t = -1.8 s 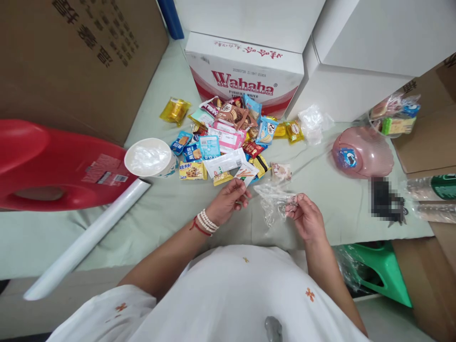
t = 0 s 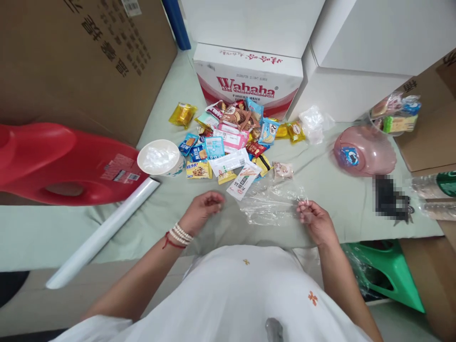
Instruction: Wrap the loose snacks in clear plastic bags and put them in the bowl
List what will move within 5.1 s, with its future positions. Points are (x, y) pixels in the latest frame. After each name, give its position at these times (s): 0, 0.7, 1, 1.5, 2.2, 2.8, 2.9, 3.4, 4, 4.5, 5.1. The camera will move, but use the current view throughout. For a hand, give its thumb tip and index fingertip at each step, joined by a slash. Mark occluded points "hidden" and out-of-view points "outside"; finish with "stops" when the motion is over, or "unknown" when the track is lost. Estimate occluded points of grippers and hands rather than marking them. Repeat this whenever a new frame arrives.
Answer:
clear plastic wrap sheet: (271, 203) (274, 218) (279, 221) (265, 217) (265, 217) (265, 217) (265, 217) (265, 217) (265, 217) (258, 215) (257, 193)
white snack packets: (237, 173) (237, 173) (237, 173) (237, 177) (242, 172) (229, 170) (229, 168) (270, 182) (259, 197) stops
left hand: (224, 206)/(222, 201) (234, 229)/(238, 230) (265, 211)/(273, 198) (255, 228)/(260, 209) (254, 227)/(259, 209) (253, 226)/(258, 208) (253, 225)/(258, 207) (248, 211)/(251, 194) (245, 208)/(243, 189) (224, 239)/(237, 231) (215, 180)/(218, 173)
right hand: (299, 207)/(299, 206) (310, 214)/(309, 204) (297, 182)/(298, 179) (266, 177)/(253, 174) (256, 176)/(240, 164) (241, 175)/(236, 161) (240, 173)/(236, 161) (274, 185)/(273, 178) (264, 205)/(264, 193) (288, 235)/(280, 230) (291, 179)/(289, 176)

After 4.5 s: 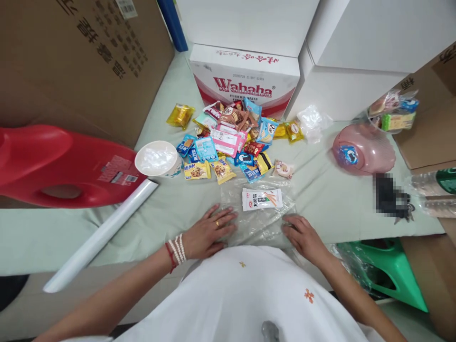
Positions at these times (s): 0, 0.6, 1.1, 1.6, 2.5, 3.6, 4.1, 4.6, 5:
clear plastic wrap sheet: (258, 215) (255, 193) (258, 195) (262, 198) (270, 198) (272, 199) (359, 157) stops
white snack packets: (261, 199) (261, 199) (260, 196) (261, 197) (267, 198) (271, 199) (359, 157) stops
white paper cup: (158, 160) (158, 160) (158, 160) (158, 160) (158, 160) (158, 160) (158, 160) (184, 161) (266, 201)
wad of clear plastic wrap: (156, 158) (156, 158) (156, 158) (156, 158) (156, 158) (156, 158) (156, 158) (184, 161) (266, 201)
left hand: (224, 240)/(237, 231) (214, 180)/(217, 173) (252, 204)/(261, 196) (225, 189)/(224, 184) (260, 194)/(254, 183) (275, 199)/(274, 191) (207, 198)/(209, 195) (188, 183)/(197, 182) (254, 213)/(264, 212)
right hand: (288, 234)/(280, 229) (290, 178)/(288, 175) (268, 192)/(265, 194) (269, 211)/(262, 214) (291, 198)/(293, 196) (279, 199)/(276, 192) (364, 126)/(362, 138) (340, 164)/(339, 151) (262, 205)/(256, 198)

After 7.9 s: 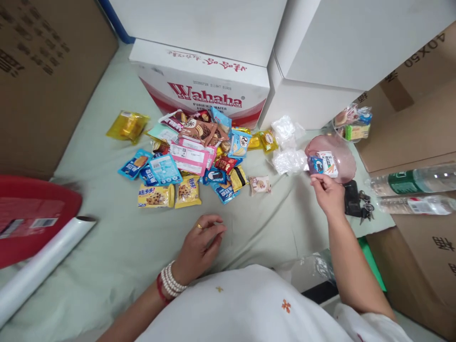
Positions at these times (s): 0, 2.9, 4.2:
clear plastic wrap sheet: hidden (238, 206) (221, 225)
left hand: (218, 233)/(226, 232) (224, 208)/(223, 213) (235, 226)/(227, 223)
right hand: (314, 179)/(312, 176) (275, 173)/(276, 166) (249, 245)/(243, 241)

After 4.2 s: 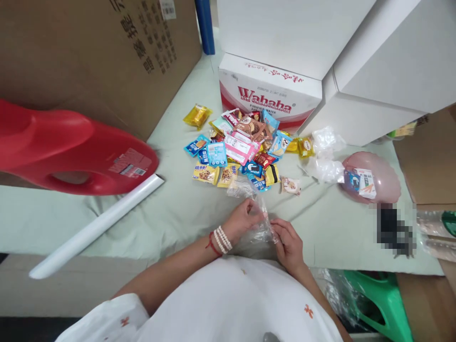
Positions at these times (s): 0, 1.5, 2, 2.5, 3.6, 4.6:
clear plastic wrap sheet: (253, 209) (268, 211) (265, 206) (259, 213) (261, 232) (261, 232)
pink snack packets: (240, 147) (240, 147) (240, 147) (240, 147) (240, 147) (271, 216)
left hand: (267, 212)/(258, 209) (253, 207)/(244, 202) (260, 220)/(258, 221) (246, 220)/(248, 219) (249, 218)/(254, 203) (243, 217)/(245, 198)
right hand: (274, 233)/(269, 229) (286, 203)/(282, 212) (284, 200)/(282, 209) (267, 215)/(269, 222) (288, 183)/(288, 185) (274, 221)/(278, 215)

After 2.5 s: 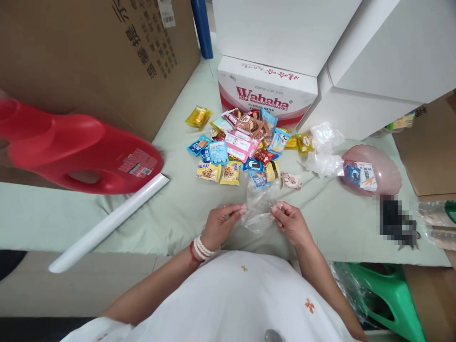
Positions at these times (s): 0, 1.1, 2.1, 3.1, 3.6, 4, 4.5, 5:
clear plastic wrap sheet: (260, 205) (263, 222) (263, 222) (257, 219) (264, 212) (264, 209) (258, 214) (256, 216)
pink snack packets: (241, 145) (241, 145) (272, 209) (259, 211) (259, 211) (259, 211) (257, 211) (255, 214)
left hand: (248, 213)/(250, 212) (251, 212)/(256, 198) (246, 212)/(246, 193) (222, 239)/(227, 240) (237, 196)/(231, 200) (237, 196)/(231, 201) (230, 201)/(237, 204) (228, 211)/(223, 210)
right hand: (268, 207)/(270, 214) (287, 176)/(287, 178) (275, 212)/(279, 208) (277, 256)/(275, 248) (280, 196)/(280, 194) (264, 188)/(263, 190) (257, 224)/(242, 218) (259, 229)/(247, 223)

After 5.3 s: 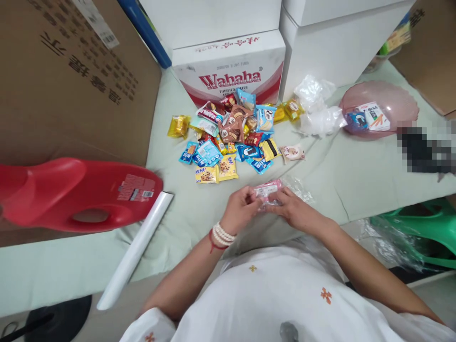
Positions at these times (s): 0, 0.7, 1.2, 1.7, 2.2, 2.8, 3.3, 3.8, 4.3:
clear plastic wrap sheet: (274, 193) (283, 195) (269, 192) (267, 189) (264, 187) (275, 193) (273, 198) (278, 188) (376, 92)
pink snack packets: (268, 194) (271, 195) (268, 193) (268, 189) (264, 187) (275, 194) (273, 199) (278, 189) (376, 92)
left hand: (260, 199)/(254, 204) (269, 199)/(272, 194) (266, 198)/(261, 190) (265, 196)/(268, 200) (242, 196)/(239, 182) (258, 181)/(260, 166) (272, 188)/(271, 181) (274, 193)/(276, 180) (246, 210)/(252, 200)
right hand: (277, 207)/(260, 210) (302, 187)/(299, 186) (277, 196)/(271, 198) (272, 197)/(263, 192) (271, 194)/(263, 186) (280, 198)/(274, 183) (284, 201)/(277, 182) (281, 198)/(275, 185) (380, 76)/(374, 81)

